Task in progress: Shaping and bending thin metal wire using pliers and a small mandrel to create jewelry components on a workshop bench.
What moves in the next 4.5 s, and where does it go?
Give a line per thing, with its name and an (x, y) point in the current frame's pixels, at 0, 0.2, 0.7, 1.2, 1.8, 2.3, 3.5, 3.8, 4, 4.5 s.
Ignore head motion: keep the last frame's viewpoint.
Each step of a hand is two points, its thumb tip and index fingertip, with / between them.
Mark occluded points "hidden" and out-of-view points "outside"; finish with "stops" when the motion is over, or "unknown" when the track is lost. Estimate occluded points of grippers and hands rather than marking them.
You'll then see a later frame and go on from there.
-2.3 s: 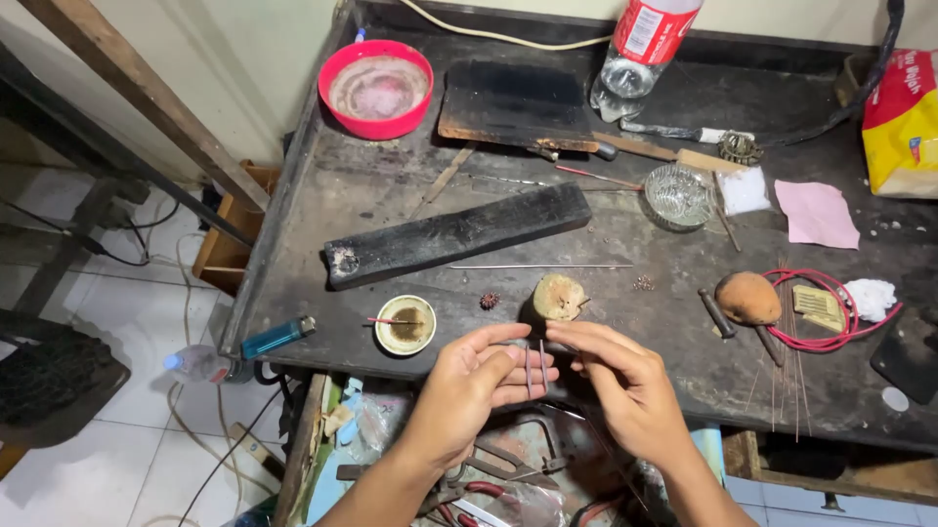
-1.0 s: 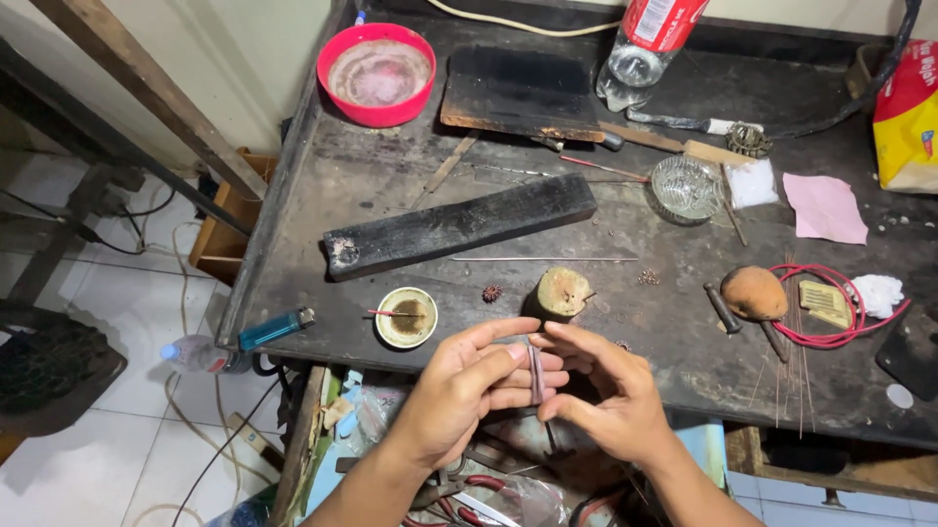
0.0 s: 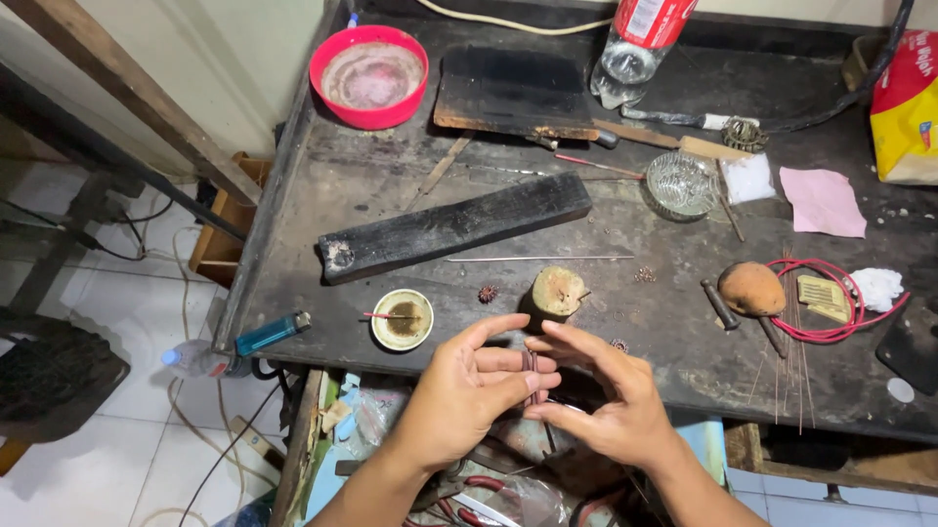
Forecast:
left hand: (541, 378)/(532, 324) (543, 379)/(531, 322) (529, 365)/(536, 326) (538, 374)/(532, 327) (523, 356)/(530, 326) stops
right hand: (527, 416)/(550, 327) (528, 416)/(554, 325) (530, 415)/(549, 326) (530, 407)/(553, 325) (528, 412)/(555, 323) (529, 416)/(557, 324) (533, 417)/(568, 304) (535, 415)/(577, 304) stops

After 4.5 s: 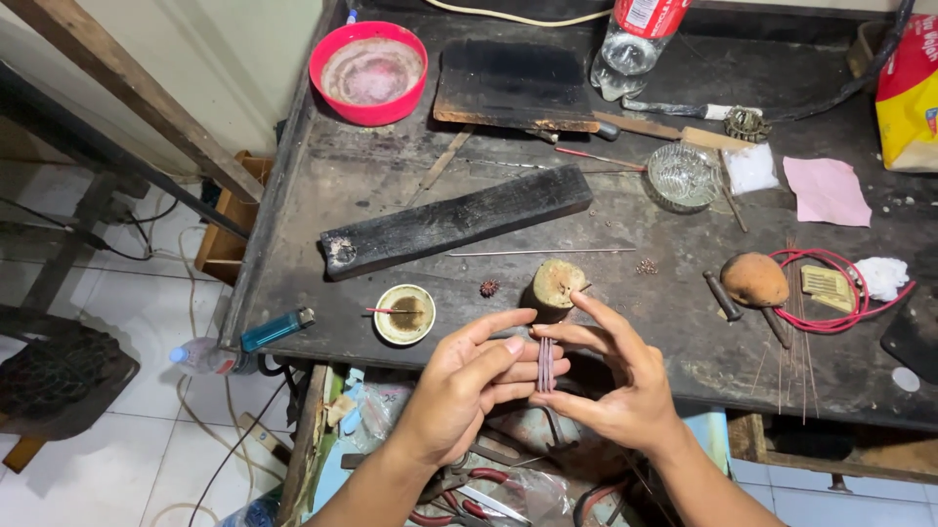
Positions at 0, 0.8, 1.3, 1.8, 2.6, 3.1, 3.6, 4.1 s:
bunch of short copper wire strips: (545, 365) (586, 352) (565, 372) (585, 395) (560, 363) (589, 354) (587, 350) (585, 346)
left hand: (522, 344)/(538, 315) (513, 332)/(512, 310) (573, 387)/(553, 342) (566, 397)/(551, 356) (565, 384)/(540, 344) (541, 353)/(526, 324) (511, 329)/(504, 312) (477, 310)/(472, 295)
right hand: (536, 403)/(579, 296) (578, 386)/(585, 314) (561, 391)/(592, 329) (567, 402)/(573, 393) (576, 352)/(563, 372) (592, 332)/(589, 338) (584, 332)/(586, 348) (612, 306)/(603, 310)

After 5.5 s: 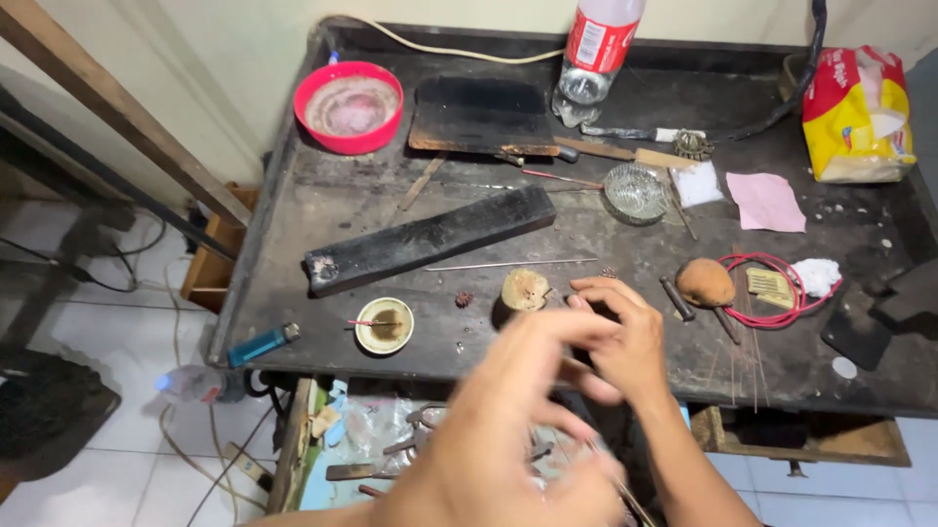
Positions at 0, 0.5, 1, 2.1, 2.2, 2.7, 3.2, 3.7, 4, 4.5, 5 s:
stepped metal mandrel: (509, 158) (509, 158) (509, 158) (509, 158) (509, 158) (511, 164) (501, 172) (492, 177) (484, 126) (450, 179) (510, 387)
right hand: (575, 302)/(574, 307) (569, 301)/(571, 309) (572, 303)/(574, 310) (577, 297)/(576, 302) (578, 296)/(576, 299) (578, 297)/(576, 296) (587, 291)/(584, 294) (590, 293)/(585, 294) (592, 293)/(587, 294) (599, 289)/(604, 265) (601, 312)/(608, 300)

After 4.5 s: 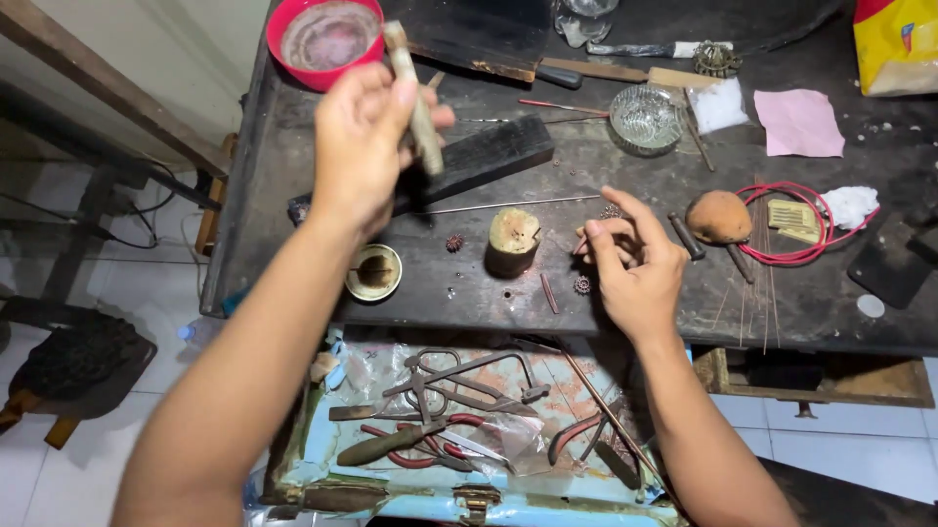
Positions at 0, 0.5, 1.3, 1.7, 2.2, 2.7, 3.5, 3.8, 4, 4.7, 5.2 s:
short copper wire strip: (580, 243) (562, 239) (518, 311) (519, 310) (528, 328) (514, 353) (517, 360) (535, 342) (629, 314) (539, 346) (509, 365)
stepped metal mandrel: (413, 100) (494, 327) (498, 340) (509, 328) (508, 344) (512, 346) (515, 343) (508, 339) (449, 300) (507, 345) (511, 341)
left hand: (413, 84)/(415, 89) (489, 310)/(501, 299) (528, 362)/(512, 315) (525, 363)/(519, 320) (505, 355)/(511, 335) (503, 359)/(511, 349) (508, 364)/(515, 352) (498, 359)/(510, 343) (442, 332)/(460, 312) (514, 366)/(524, 350) (525, 389)/(519, 348)
right hand: (594, 222)/(600, 195) (588, 246)/(598, 233) (538, 315)/(541, 314) (541, 313)/(547, 306) (549, 329)/(548, 322) (534, 356)/(532, 350) (526, 361)/(528, 359) (556, 347)/(559, 347) (636, 325)/(639, 324) (557, 351)/(561, 347) (532, 369)/(535, 365)

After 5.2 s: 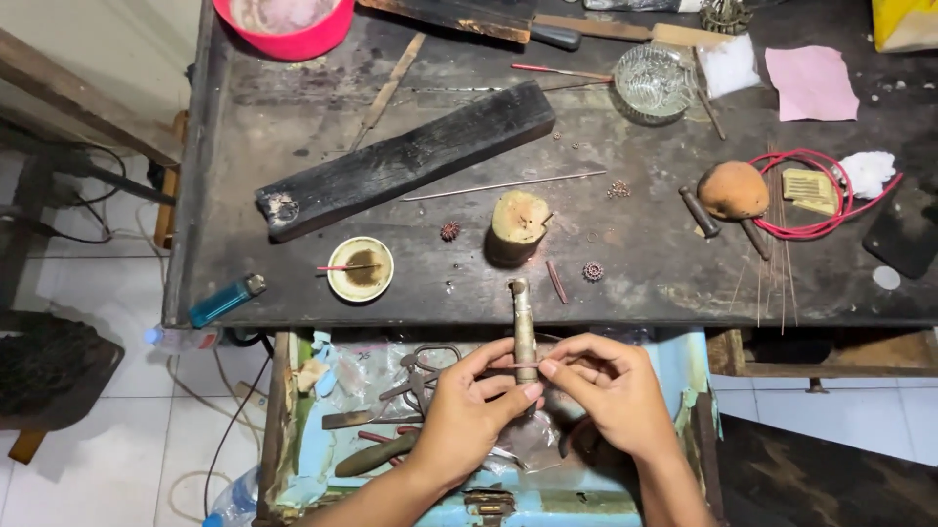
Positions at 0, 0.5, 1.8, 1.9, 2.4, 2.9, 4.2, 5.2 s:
short copper wire strip: (520, 365) (525, 365) (524, 366) (524, 366) (528, 375) (533, 388) (534, 417) (532, 400)
stepped metal mandrel: (523, 340) (526, 341) (524, 345) (524, 344) (531, 349) (537, 353) (545, 389) (553, 358)
left hand: (540, 389)/(528, 343) (539, 389)/(525, 351) (516, 363)/(520, 354) (516, 363)/(520, 353) (520, 373)/(525, 356) (524, 383)/(525, 365) (528, 411)/(526, 391) (530, 413)/(529, 374)
right hand: (545, 367)/(548, 362) (552, 357)/(545, 360) (533, 368)/(526, 340) (533, 367)/(526, 342) (537, 371)/(539, 363) (544, 381)/(546, 375) (543, 406)/(561, 411) (550, 389)/(558, 390)

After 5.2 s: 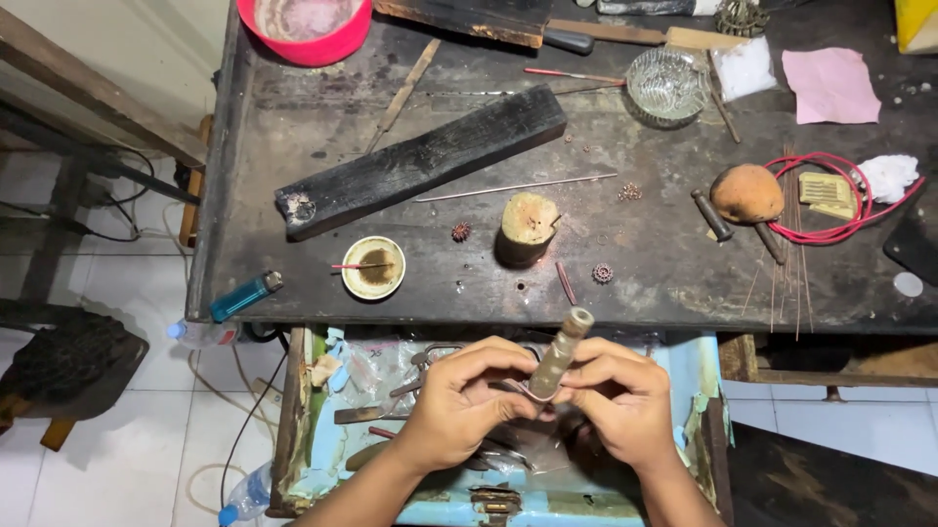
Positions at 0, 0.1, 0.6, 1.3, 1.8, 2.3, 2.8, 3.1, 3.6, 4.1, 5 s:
short copper wire strip: (538, 397) (541, 388) (636, 294) stops
short copper wire strip: hidden hidden hidden (577, 283) (521, 355) (532, 349) (537, 367) (539, 369) (548, 364) (551, 376) (550, 383)
stepped metal mandrel: (558, 356) (550, 346) (514, 326) (530, 341) stops
left hand: (535, 409)/(535, 371) (535, 400)/(532, 361) (513, 359)/(513, 334) (530, 364)/(531, 345) (534, 375)/(531, 343) (527, 366)/(524, 344) stops
right hand: (556, 387)/(563, 388) (559, 384)/(562, 383) (652, 296)/(671, 290) (600, 297)/(592, 298) (554, 360)/(548, 360) (557, 359)/(554, 364) (544, 385)/(568, 405) (547, 386)/(554, 363) (555, 385)/(541, 359) (567, 387)/(544, 372) (570, 394)/(544, 373)

